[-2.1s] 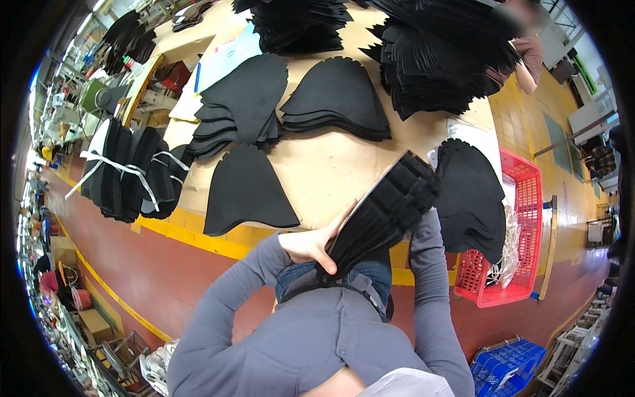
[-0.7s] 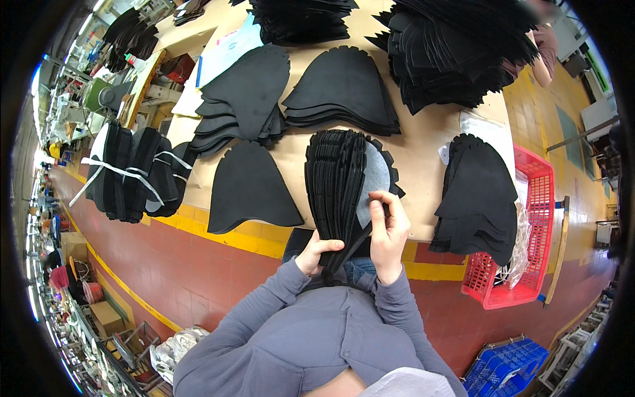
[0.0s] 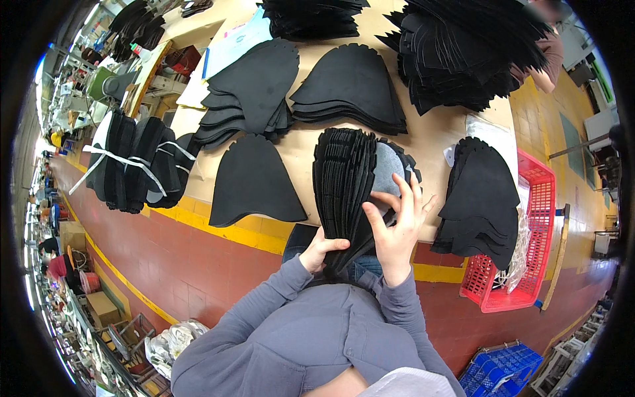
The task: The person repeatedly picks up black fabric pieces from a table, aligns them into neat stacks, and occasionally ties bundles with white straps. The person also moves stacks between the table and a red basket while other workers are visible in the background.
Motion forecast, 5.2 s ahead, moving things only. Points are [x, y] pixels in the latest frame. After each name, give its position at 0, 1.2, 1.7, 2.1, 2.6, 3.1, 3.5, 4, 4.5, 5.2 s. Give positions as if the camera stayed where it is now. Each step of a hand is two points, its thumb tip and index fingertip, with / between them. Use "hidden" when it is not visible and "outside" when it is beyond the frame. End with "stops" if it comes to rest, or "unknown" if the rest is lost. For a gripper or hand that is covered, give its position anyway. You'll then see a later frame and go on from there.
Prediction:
thick stack of black fabric pieces with grey toe patches: [355, 194] [368, 194] [368, 193] [371, 191] [373, 192] [375, 192] [375, 192] [376, 192] [376, 190] [383, 195]
left hand: [348, 244]/[353, 219] [348, 253]/[355, 217] [343, 246]/[355, 218] [347, 245]/[354, 218] [342, 254]/[356, 216] [340, 247]/[358, 220] [341, 246]/[356, 217] [337, 237]/[355, 212] [341, 243]/[355, 209] [347, 229]/[355, 209]
right hand: [373, 203]/[389, 185] [375, 205]/[397, 187] [378, 205]/[387, 197] [377, 206]/[385, 196] [380, 211]/[384, 201] [368, 207]/[382, 205] [370, 208]/[374, 204] [368, 207]/[375, 204] [374, 203]/[381, 198] [377, 205]/[398, 192]

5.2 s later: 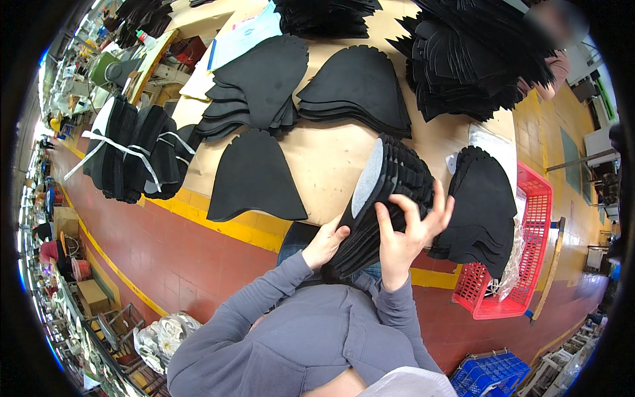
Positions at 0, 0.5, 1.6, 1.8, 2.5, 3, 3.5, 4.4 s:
thick stack of black fabric pieces with grey toe patches: [385, 198] [404, 220] [408, 215] [399, 187] [393, 207] [420, 185] [258, 174] [328, 186]
single black fabric piece with grey toe patch: [365, 191] [391, 175] [359, 93] stops
left hand: [347, 230]/[355, 210] [355, 221]/[358, 197] [367, 219]/[378, 179] [375, 206]/[367, 158] [356, 210]/[367, 179] [380, 200]/[374, 171] [227, 183]/[218, 161] [290, 230]/[273, 180]
right hand: [379, 208]/[401, 197] [423, 220]/[460, 221] [427, 237]/[470, 209] [402, 214]/[442, 178] [410, 218]/[422, 203] [419, 221]/[439, 206] [298, 192]/[317, 163] [358, 244]/[385, 197]

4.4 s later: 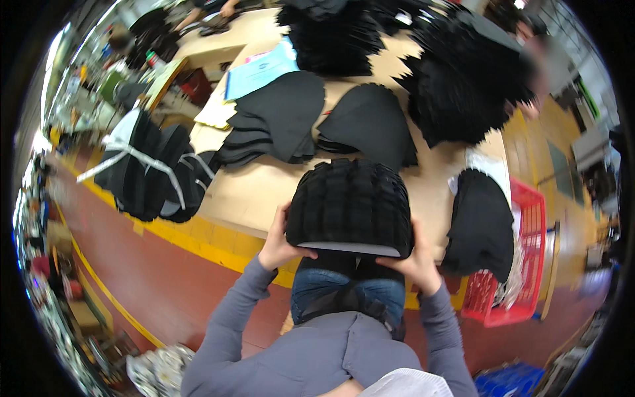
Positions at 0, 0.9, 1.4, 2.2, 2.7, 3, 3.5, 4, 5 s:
thick stack of black fabric pieces with grey toe patches: [349, 209] [355, 228] [366, 230] [366, 230] [366, 230] [366, 230] [366, 230] [354, 269] [375, 196]
white strap: hidden hidden hidden [391, 233] [360, 232] [333, 233] [361, 230] [358, 271] [312, 190]
left hand: [312, 253]/[295, 206] [317, 219]/[313, 221] [297, 215]/[283, 197] [374, 242]/[387, 227] [284, 216]/[287, 206] [387, 253]/[397, 230] [312, 227]/[320, 228] [311, 261]/[321, 263] [313, 185]/[328, 179]
right hand: [380, 260]/[401, 215] [502, 271]/[501, 265] [514, 243]/[517, 241] [427, 240]/[423, 224] [420, 239]/[419, 240] [402, 246]/[403, 241] [410, 247]/[405, 249] [400, 276]/[392, 276] [432, 200]/[420, 190]

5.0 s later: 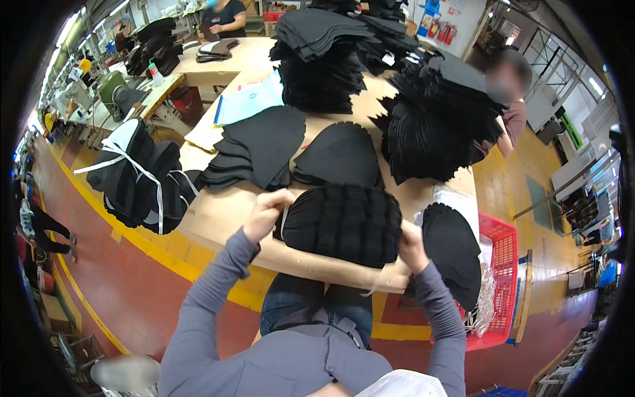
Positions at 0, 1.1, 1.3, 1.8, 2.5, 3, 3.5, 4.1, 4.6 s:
thick stack of black fabric pieces with grey toe patches: [340, 225] [331, 243] stops
white strap: [285, 216] [289, 266] [309, 231] [291, 233] [306, 230] [299, 226] [300, 241] [302, 238] [298, 234]
left hand: [285, 212]/[299, 208] [296, 228]/[305, 230] [290, 217]/[300, 224] [285, 225]/[292, 228] [299, 233]/[299, 232] [290, 229]/[297, 227] [287, 229]/[291, 232] [285, 224]/[293, 224] [292, 231]/[296, 226]
right hand: [396, 232]/[384, 222] [280, 231]/[283, 239] [293, 242]/[299, 244] [287, 249]/[288, 247] [312, 233]/[309, 228] [297, 239]/[283, 229] [290, 251]/[299, 257] [288, 255]/[297, 258] [298, 222]/[295, 216]

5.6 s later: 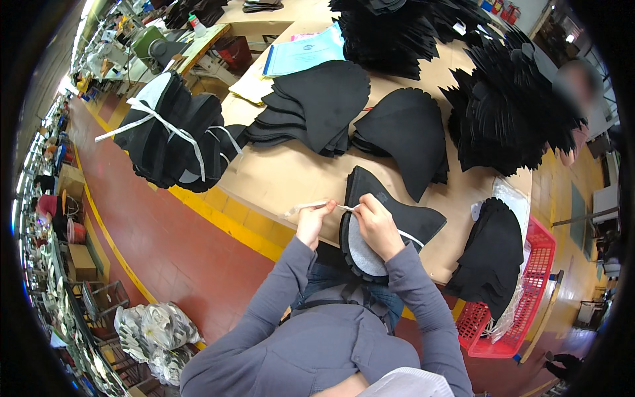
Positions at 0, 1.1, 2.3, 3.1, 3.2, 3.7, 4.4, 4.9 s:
thick stack of black fabric pieces with grey toe patches: [385, 224] [159, 132] [134, 119] stops
single black fabric piece with grey toe patch: [407, 134] hidden [408, 131] [404, 129] [405, 129] [409, 155] hidden hidden
white strap: [347, 208] [139, 119] [126, 108] stops
stack of black fabric pieces: [400, 142] [400, 142] [400, 142] [399, 134] [400, 133] [406, 157] [396, 204] [386, 221]
left hand: [336, 203]/[336, 203] [101, 126]/[119, 99] [62, 135]/[60, 121] [380, 206]/[382, 194] [383, 214]/[386, 208] [366, 182]/[387, 190] [381, 232]/[380, 192] [383, 235]/[351, 171]
right hand: [355, 214]/[359, 211] [317, 92]/[280, 70] [417, 177]/[427, 173] [411, 161]/[433, 159] [411, 160]/[434, 156] [410, 193]/[429, 173] [451, 218]/[437, 197] [455, 230]/[468, 200]

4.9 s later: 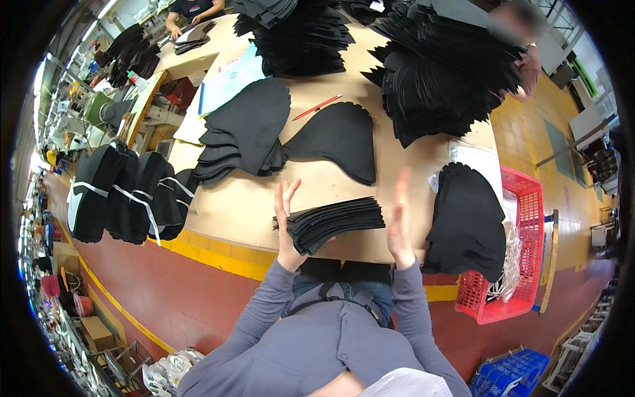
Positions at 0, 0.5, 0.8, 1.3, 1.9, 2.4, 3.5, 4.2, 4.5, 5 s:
thick stack of black fabric pieces with grey toe patches: [99, 192] [99, 192] [99, 192] [99, 192] [105, 176] [102, 182] [235, 217] stops
white strap: [89, 187] [89, 187] [89, 187] [89, 187] [99, 167] [97, 169] [229, 209] stops
stack of black fabric pieces: [332, 222] [319, 217] [323, 221] [327, 206] [361, 206] [360, 205] [362, 209] [360, 216] [362, 222] [361, 226]
left hand: [336, 235]/[279, 186] [339, 240]/[298, 183] [348, 233]/[314, 187] [263, 229]/[225, 194] [72, 202]/[91, 211] [75, 213]/[93, 211] [208, 244]/[192, 241] [329, 227]/[321, 200] [334, 233]/[327, 207] [332, 232]/[288, 193]
right hand: [401, 212]/[414, 176] [335, 225]/[347, 167] [376, 223]/[379, 166] [345, 220]/[345, 193] [383, 184]/[383, 185] [383, 184]/[381, 189] [389, 199]/[390, 191] [392, 212]/[393, 202] [389, 206]/[390, 196] [383, 211]/[402, 184]

